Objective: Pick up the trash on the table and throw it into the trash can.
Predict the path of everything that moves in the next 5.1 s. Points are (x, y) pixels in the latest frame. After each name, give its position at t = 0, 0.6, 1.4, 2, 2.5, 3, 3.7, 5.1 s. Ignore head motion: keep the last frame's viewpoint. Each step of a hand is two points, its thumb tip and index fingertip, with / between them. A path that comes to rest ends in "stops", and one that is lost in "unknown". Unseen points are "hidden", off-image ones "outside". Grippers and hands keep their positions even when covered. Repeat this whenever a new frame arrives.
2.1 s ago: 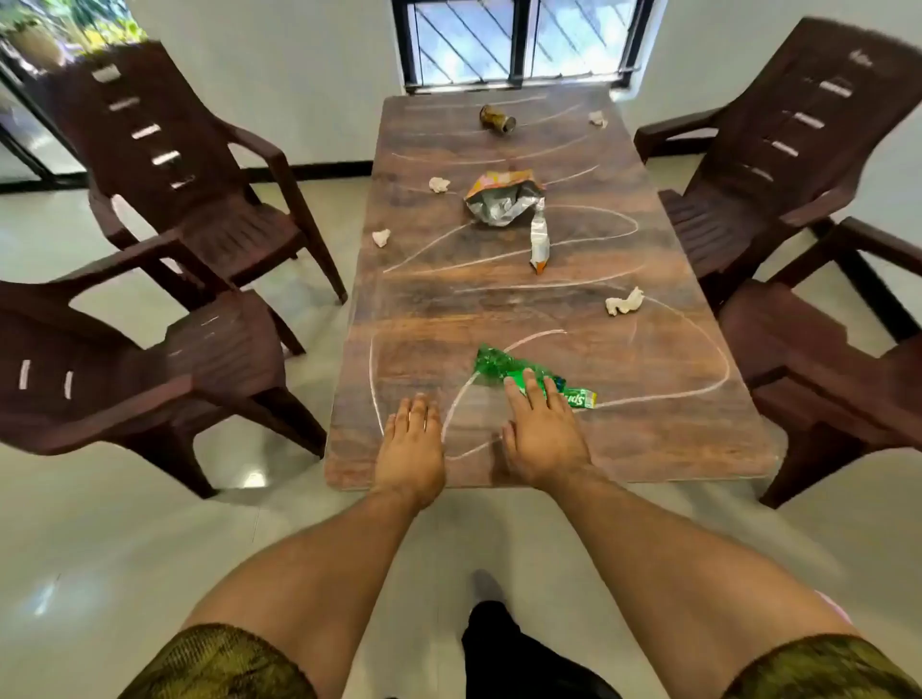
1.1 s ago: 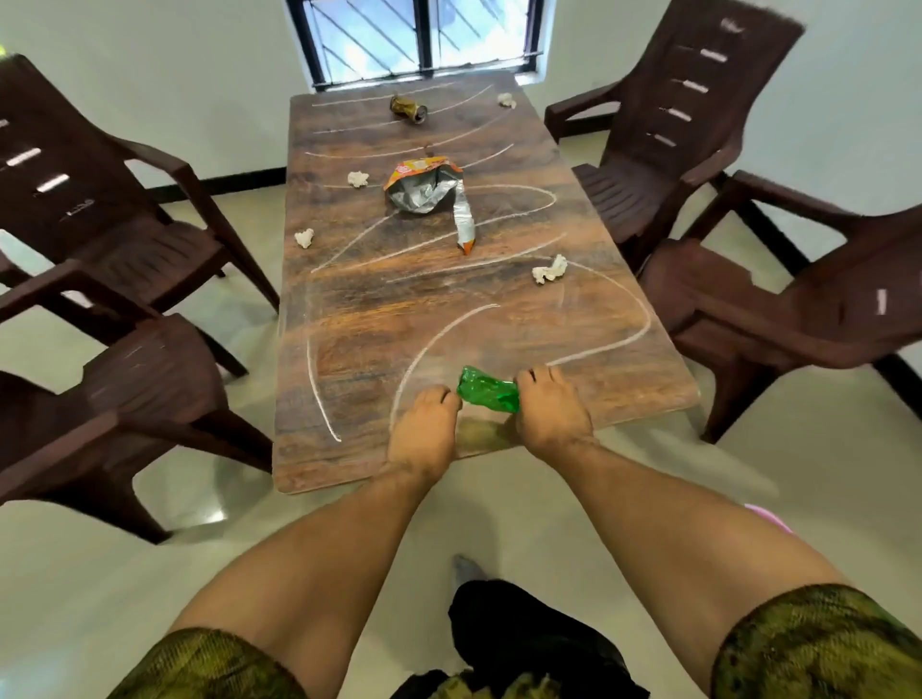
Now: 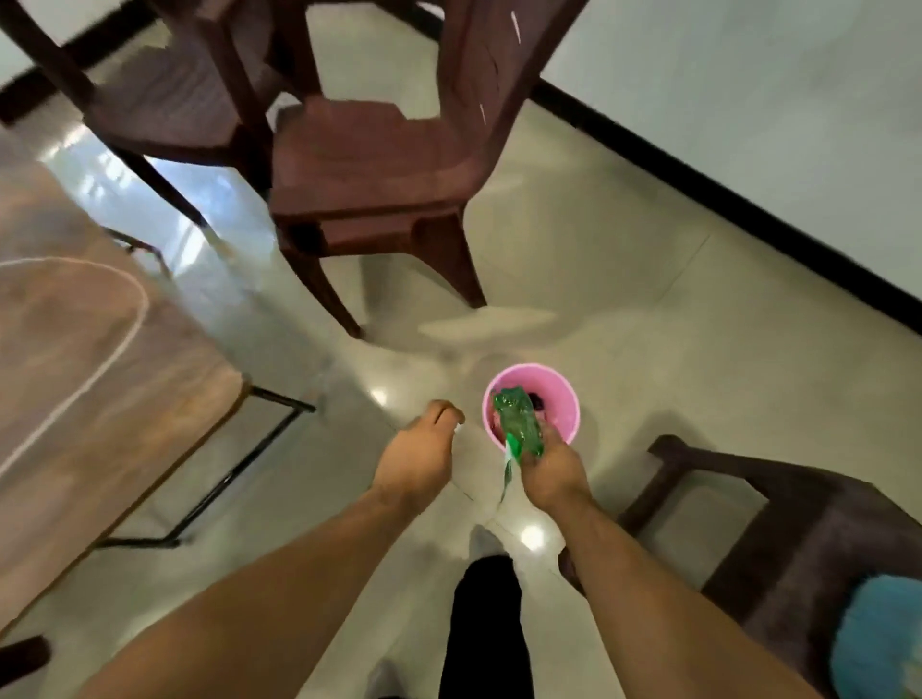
left hand: (442, 435)/(457, 419) (492, 428)/(509, 408) (505, 429)/(509, 400) (435, 478)/(425, 427) outside outside outside outside
right hand: (527, 446)/(532, 415) (544, 432)/(544, 425) (539, 422)/(545, 420) (474, 453)/(487, 418) outside/(43, 643) outside outside outside

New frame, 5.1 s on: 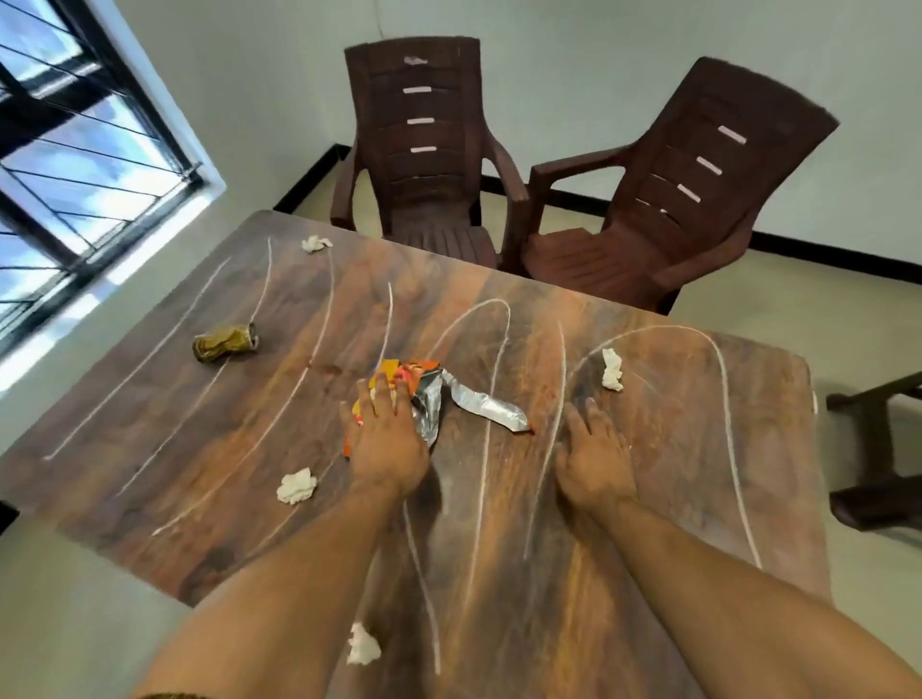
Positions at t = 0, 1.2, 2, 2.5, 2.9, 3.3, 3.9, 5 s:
torn orange and silver snack bag: (411, 399) (576, 540) outside outside (872, 414) (795, 382) (780, 406) (763, 394)
crumpled white paper: (612, 369) (719, 583) outside outside outside (857, 363) (810, 358) hidden
left hand: (415, 432)/(397, 380) (592, 558)/(580, 499) outside outside (907, 399)/(888, 387) (821, 366)/(807, 356) (799, 380)/(790, 383) (874, 376)/(839, 358)
right hand: (564, 439)/(570, 403) (711, 650)/(716, 578) outside outside outside (874, 397)/(850, 367) (816, 388)/(810, 384) (872, 381)/(862, 371)

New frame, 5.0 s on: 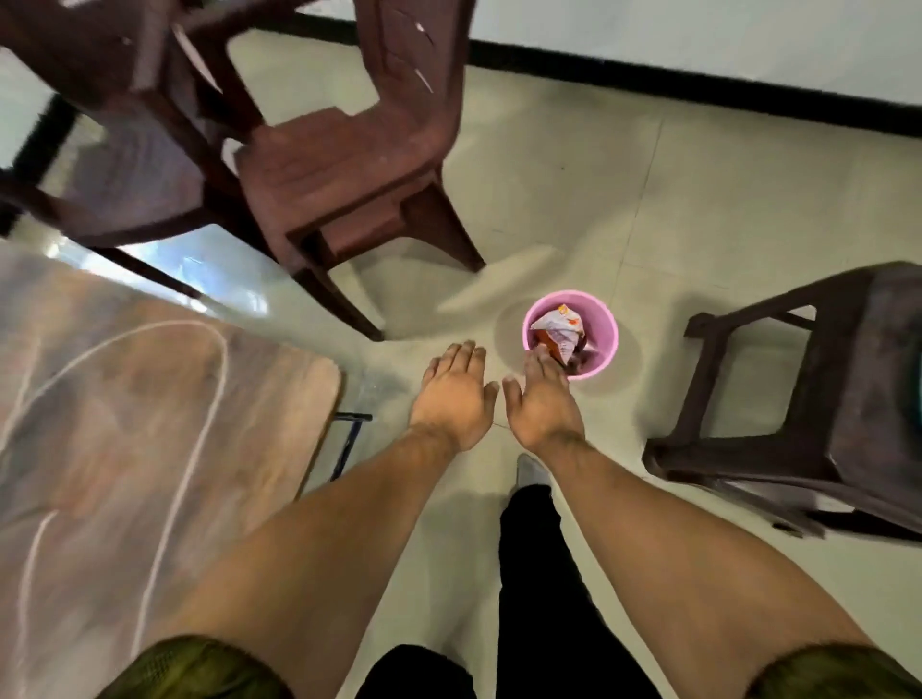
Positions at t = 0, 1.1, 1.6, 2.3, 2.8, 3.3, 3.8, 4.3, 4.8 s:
left hand: (491, 379)/(475, 343) outside outside outside outside outside outside outside outside
right hand: (511, 379)/(532, 354) outside outside outside outside outside outside outside outside

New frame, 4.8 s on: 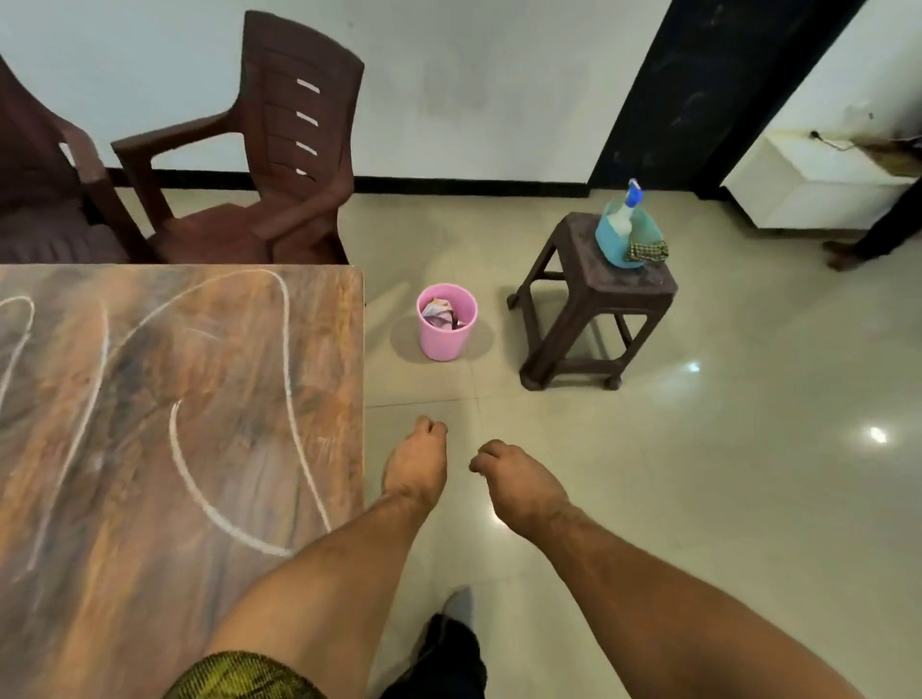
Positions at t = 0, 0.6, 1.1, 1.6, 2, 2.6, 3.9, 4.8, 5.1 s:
crumpled white paper: hidden (458, 326) (451, 304) (447, 291) (450, 288) hidden hidden hidden hidden
left hand: (421, 457)/(438, 429) (466, 317)/(455, 321) (458, 261)/(448, 263) (451, 279)/(441, 280) (454, 276)/(439, 274) (428, 250)/(409, 246) outside outside outside
right hand: (502, 477)/(471, 459) (504, 323)/(483, 315) (494, 269)/(473, 264) (454, 277)/(449, 279) (451, 275)/(448, 277) (455, 257)/(452, 258) (162, 650)/(135, 627) outside outside

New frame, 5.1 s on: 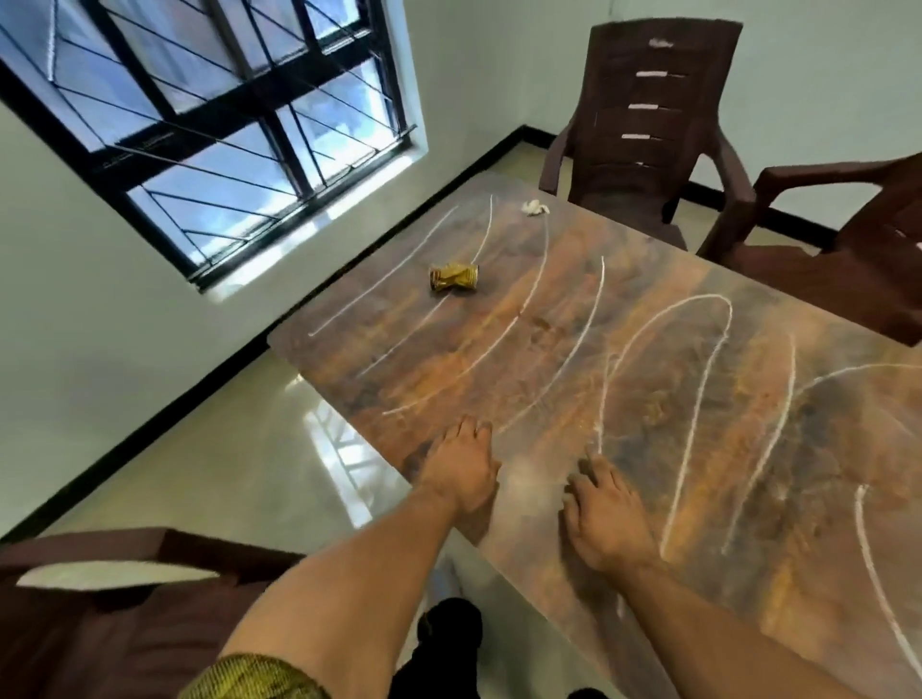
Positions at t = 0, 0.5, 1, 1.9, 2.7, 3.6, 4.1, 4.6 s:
crushed gold can: (454, 277) (454, 277) (454, 277) (457, 201) (500, 276) (712, 674) outside outside
crumpled white paper: (534, 208) (534, 208) (534, 208) (531, 201) (539, 333) outside outside outside
left hand: (495, 455)/(484, 421) (442, 332)/(439, 320) (450, 269)/(455, 238) (457, 201)/(458, 192) (491, 279)/(495, 268) (685, 690)/(720, 644) outside outside
right hand: (570, 492)/(568, 487) (491, 379)/(499, 356) (475, 299)/(493, 288) (500, 228)/(515, 196) (532, 325)/(540, 321) outside outside outside

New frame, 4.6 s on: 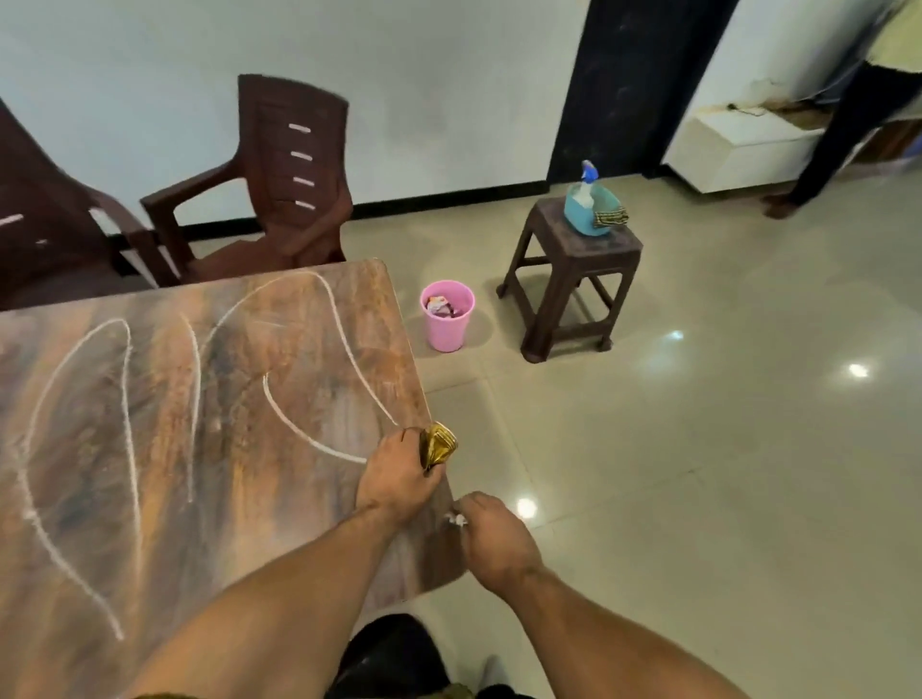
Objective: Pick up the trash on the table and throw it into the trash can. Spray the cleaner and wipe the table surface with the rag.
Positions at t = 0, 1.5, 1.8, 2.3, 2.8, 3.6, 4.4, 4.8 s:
crushed gold can: (436, 445) (452, 259) (442, 283) (438, 322) (455, 326) (444, 329) stops
crumpled white paper: (457, 517) (491, 219) (465, 242) (449, 283) hidden hidden hidden hidden
left hand: (442, 460)/(425, 441) (467, 225)/(454, 222) (449, 251)/(438, 248) (439, 291)/(430, 288) (449, 288)/(438, 283) (457, 259)/(441, 256) (496, 220)/(479, 210) (553, 197)/(541, 187)
right hand: (465, 521)/(451, 510) (499, 220)/(482, 220) (474, 242)/(461, 242) (452, 284)/(451, 282) (448, 291)/(454, 295) (461, 252)/(458, 249) (508, 216)/(502, 206) (574, 187)/(576, 182)

